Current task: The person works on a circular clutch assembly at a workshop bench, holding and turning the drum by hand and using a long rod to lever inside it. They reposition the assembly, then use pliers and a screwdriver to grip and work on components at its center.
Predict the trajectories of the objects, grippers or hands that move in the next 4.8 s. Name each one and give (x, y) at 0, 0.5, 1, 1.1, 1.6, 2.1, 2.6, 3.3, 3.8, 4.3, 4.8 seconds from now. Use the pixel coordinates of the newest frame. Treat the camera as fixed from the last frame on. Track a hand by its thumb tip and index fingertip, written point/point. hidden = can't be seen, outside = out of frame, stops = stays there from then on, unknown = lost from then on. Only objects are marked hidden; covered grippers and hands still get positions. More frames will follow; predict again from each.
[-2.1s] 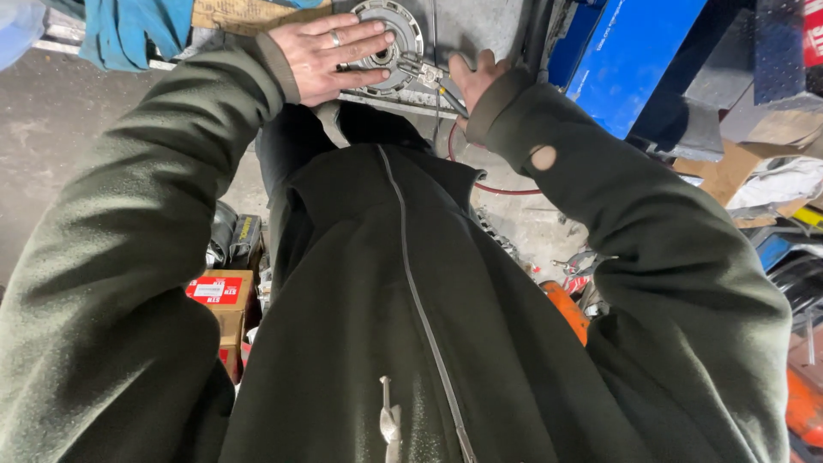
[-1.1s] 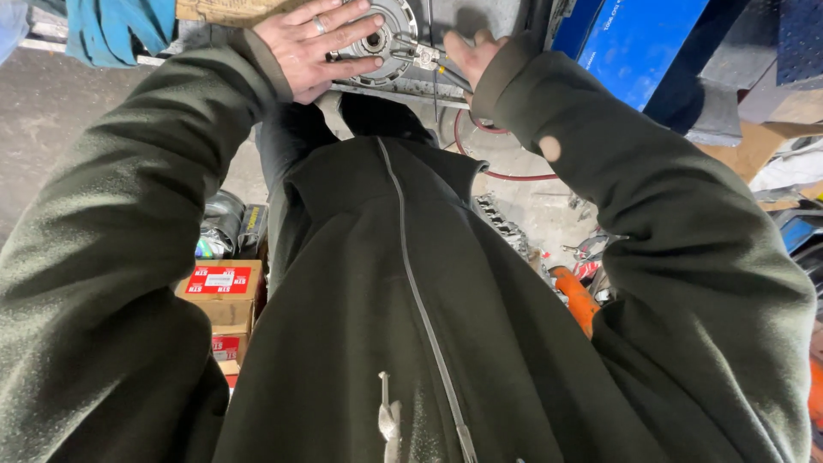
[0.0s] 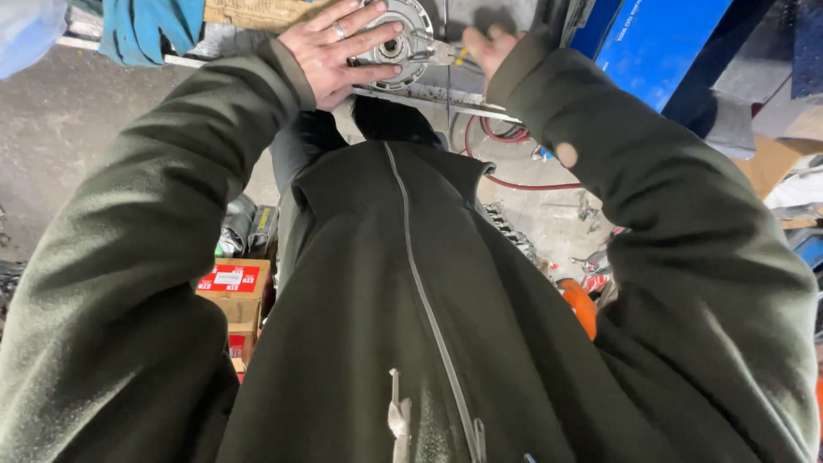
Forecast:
pliers with black and yellow handles: (449, 54) (464, 67) (484, 99) (472, 109) (432, 98) (429, 95) (405, 98) (403, 100) (406, 102) (400, 101) (397, 100)
round metal clutch drum: (391, 45) (386, 29) (377, 17) (377, 19) (382, 16) (383, 22) (393, 23) stops
left hand: (344, 80)/(398, 68) (344, 79)/(391, 55) (366, 84)/(379, 48) (363, 58)/(375, 48) (368, 50)/(367, 46) (373, 46)/(372, 30) (367, 45)/(386, 15) (371, 49)/(394, 19) (368, 52)/(391, 24) (368, 51)/(392, 23) (384, 69)/(394, 18)
right hand: (490, 76)/(472, 36) (475, 115)/(490, 53) (481, 157)/(457, 128) (462, 155)/(449, 136) (429, 135)/(402, 101) (435, 130)/(407, 114) (413, 120)/(389, 120) (411, 110)/(384, 120) (416, 111)/(381, 119) (408, 110)/(374, 122) (403, 109)/(373, 124)

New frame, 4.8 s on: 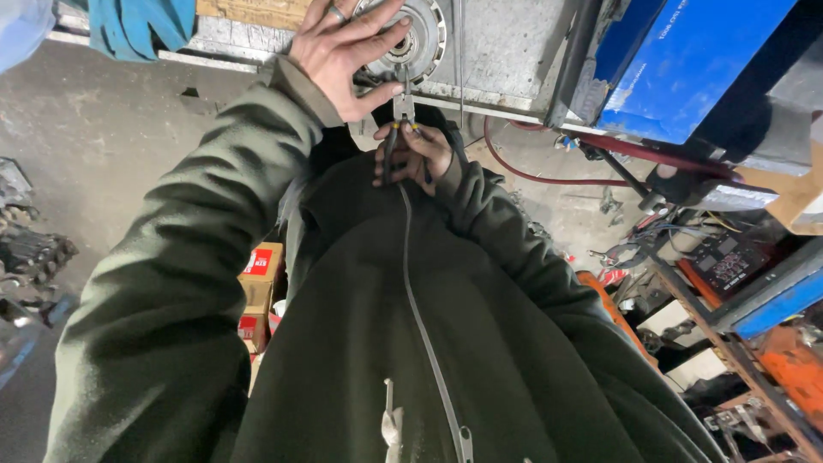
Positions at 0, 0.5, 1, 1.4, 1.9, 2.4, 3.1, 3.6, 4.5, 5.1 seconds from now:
left hand: (387, 87)/(398, 32) (418, 87)/(400, 18) (407, 76)/(401, 19) (383, 77)/(408, 26) (381, 66)/(405, 32) (385, 67)/(411, 30) (421, 90)/(344, 2) (424, 82)/outside (400, 74)/(407, 30) (398, 74)/(414, 28)
right hand: (409, 123)/(379, 136) (408, 123)/(386, 130) (406, 119)/(402, 142) (413, 125)/(387, 141) (412, 133)/(388, 148) (414, 134)/(390, 152) (413, 133)/(393, 147) stops

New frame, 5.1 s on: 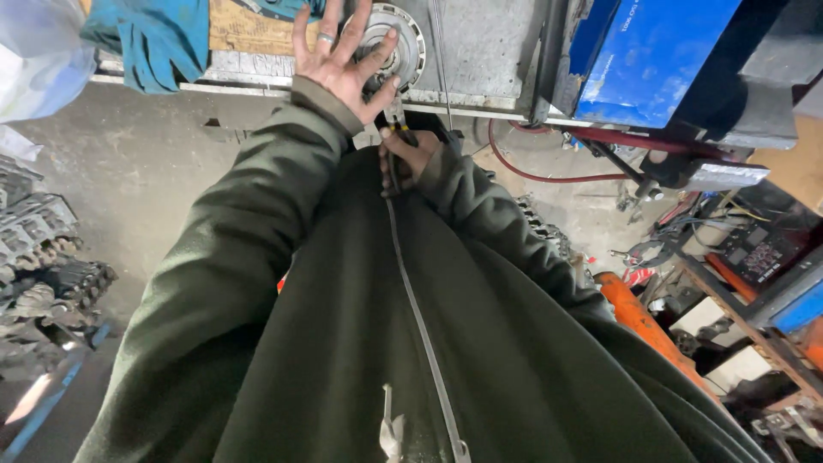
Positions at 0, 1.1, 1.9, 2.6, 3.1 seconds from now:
left hand: (379, 85)/(390, 40) (364, 39)/(388, 29) (351, 42)/(375, 28) (343, 41)/(370, 30) unknown
right hand: (387, 130)/(383, 155) (400, 124)/(378, 148) (398, 129)/(378, 149) (404, 129)/(391, 155) (404, 124)/(392, 150)

